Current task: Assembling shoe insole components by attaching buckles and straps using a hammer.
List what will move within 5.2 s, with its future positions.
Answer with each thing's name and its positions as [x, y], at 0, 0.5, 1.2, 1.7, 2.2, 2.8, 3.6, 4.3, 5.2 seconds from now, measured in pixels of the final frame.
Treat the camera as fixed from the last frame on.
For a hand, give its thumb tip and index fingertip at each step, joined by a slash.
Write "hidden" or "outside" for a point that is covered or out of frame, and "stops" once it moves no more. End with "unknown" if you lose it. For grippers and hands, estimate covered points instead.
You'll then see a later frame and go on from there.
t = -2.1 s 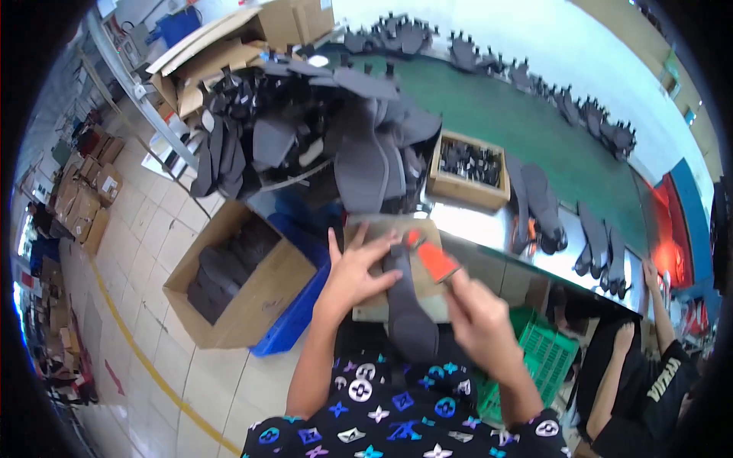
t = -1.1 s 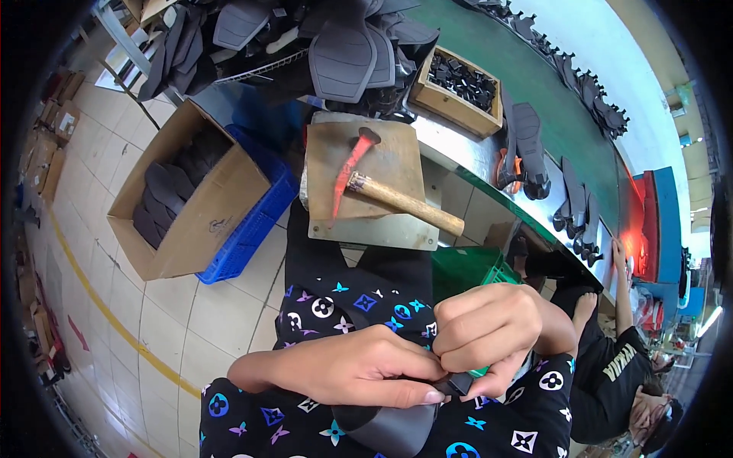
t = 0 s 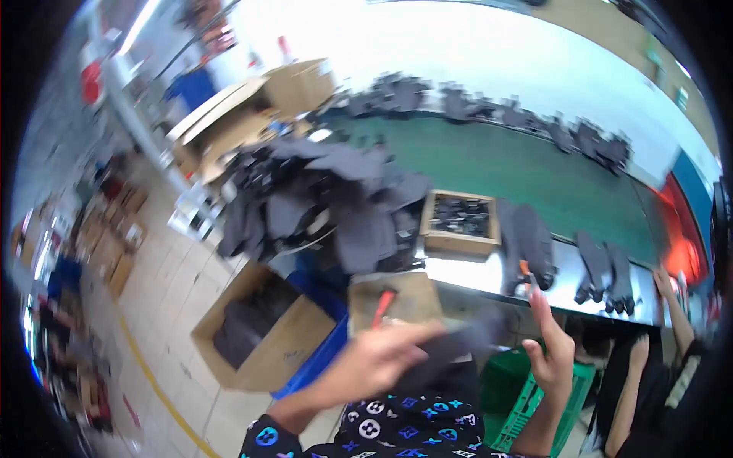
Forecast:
red-headed hammer with wooden handle: [384, 311] [384, 311] [431, 329] [459, 338] [530, 379] [537, 344] [535, 298] [513, 319] [374, 297]
dark grey heeled shoe sole: [452, 349] [612, 268] stops
dark grey heeled shoe sole: hidden hidden [505, 295] [387, 339] [419, 338] [419, 338] [419, 338] [419, 338] [392, 349]
small black heel tip with pin: hidden hidden hidden hidden hidden hidden [458, 315] [436, 353] [399, 305]
left hand: [414, 354]/[427, 325] [245, 151]/[246, 142] [441, 289]/[425, 227] [367, 323]/[351, 295] [435, 215]/[434, 212] [415, 217]/[418, 213] [451, 319]/[421, 269] [421, 351]/[420, 333] [383, 305]/[384, 291]
right hand: [531, 330]/[536, 299] [580, 294]/[588, 289] [473, 290]/[444, 273] [482, 365]/[481, 350] [499, 388]/[495, 391] [510, 352]/[509, 346] [472, 320]/[465, 301] [436, 360]/[442, 344] [402, 303]/[392, 291]

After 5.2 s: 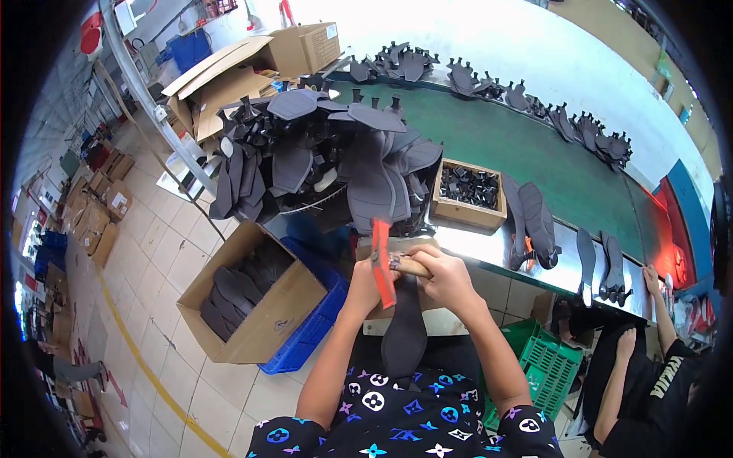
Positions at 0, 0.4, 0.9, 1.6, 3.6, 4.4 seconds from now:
red-headed hammer with wooden handle: [394, 263] [430, 253] [473, 281] [473, 271] [383, 270] [383, 270]
dark grey heeled shoe sole: [404, 321] [405, 317] [405, 319] [415, 345] [389, 304] [418, 269]
small black heel tip with pin: [420, 274] [406, 261] [406, 260] [421, 304] hidden hidden
left hand: [399, 273]/[400, 258] [410, 270]/[408, 255] [407, 282]/[382, 233] [413, 319]/[418, 306] [354, 319]/[401, 301] [323, 214]/[326, 213]
right hand: [421, 273]/[413, 259] [423, 290]/[428, 268] [450, 315]/[460, 283] [474, 297]/[474, 264] [432, 247]/[424, 231] [445, 253]/[451, 244]

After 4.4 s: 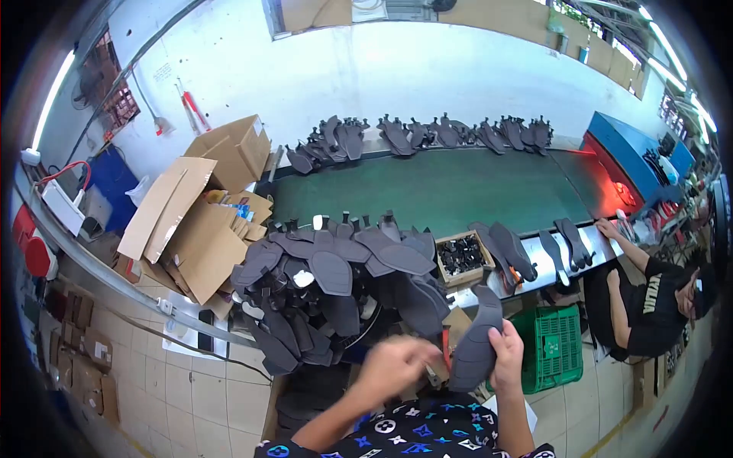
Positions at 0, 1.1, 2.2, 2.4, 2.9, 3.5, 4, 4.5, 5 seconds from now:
dark grey heeled shoe sole: [476, 341] [371, 393] [326, 379] [333, 378] [332, 395] hidden hidden hidden hidden
dark grey heeled shoe sole: [395, 252] [395, 252] [395, 252] [395, 252] [395, 252] [395, 252] [392, 245] [485, 222] [394, 282]
dark grey heeled shoe sole: [329, 261] hidden hidden hidden hidden hidden hidden [385, 231] [365, 313]
left hand: [427, 351]/[417, 345] [388, 421]/[368, 412] [344, 414]/[337, 409] [349, 414]/[342, 409] [348, 422]/[348, 416] [323, 410]/[321, 404] [313, 313]/[319, 305] [380, 274]/[385, 275] [389, 373]/[395, 354]
right hand: [490, 328]/[487, 319] [389, 400]/[378, 373] [327, 381]/[333, 377] [335, 382]/[340, 377] [334, 392]/[338, 387] [379, 341]/[381, 339] [405, 250]/[416, 246] [490, 262]/[481, 251] [406, 350]/[402, 340]

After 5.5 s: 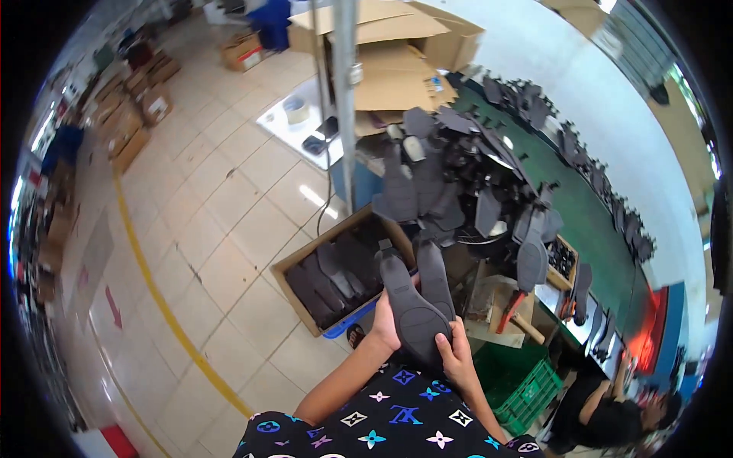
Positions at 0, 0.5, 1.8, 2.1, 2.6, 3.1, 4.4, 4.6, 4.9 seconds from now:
dark grey heeled shoe sole: [434, 281] [394, 276] [385, 247] hidden hidden hidden hidden hidden hidden
dark grey heeled shoe sole: [409, 303] [385, 294] [380, 257] hidden hidden hidden hidden hidden hidden
flat brown cardboard sheet: [389, 78] [389, 78] [389, 78] [389, 78] [395, 74] [450, 127] [345, 274] [338, 274] [346, 269]
left hand: [395, 275]/[423, 273] [387, 305]/[370, 266] [380, 263]/[376, 263] [358, 235]/[361, 238] [371, 96]/[369, 99] [341, 152]/[344, 150] [293, 289]/[290, 288] [290, 289]/[287, 288] [307, 275]/[303, 271]
right hand: [440, 334]/[438, 329] [414, 295]/[398, 278] [398, 262]/[405, 255] [400, 277]/[397, 272] [438, 276]/[432, 273] [443, 286]/[437, 285] [439, 364]/[435, 364] [440, 368]/[436, 368] [452, 360]/[450, 365]

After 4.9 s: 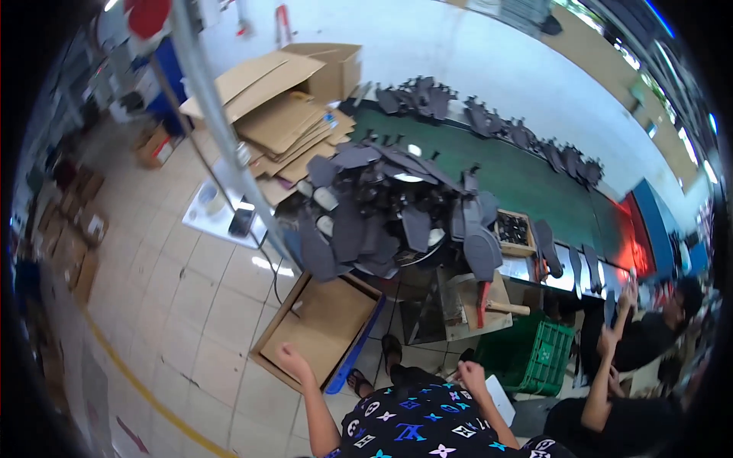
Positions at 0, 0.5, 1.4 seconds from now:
dark grey heeled shoe sole: [479, 238] [481, 231] [448, 264]
dark grey heeled shoe sole: hidden [468, 221] [475, 202]
left hand: [289, 343]/[284, 340] [445, 265]/[439, 258] [439, 264]/[441, 259]
right hand: [456, 366]/[457, 371] [496, 256]/[504, 255] [472, 216]/[486, 210]

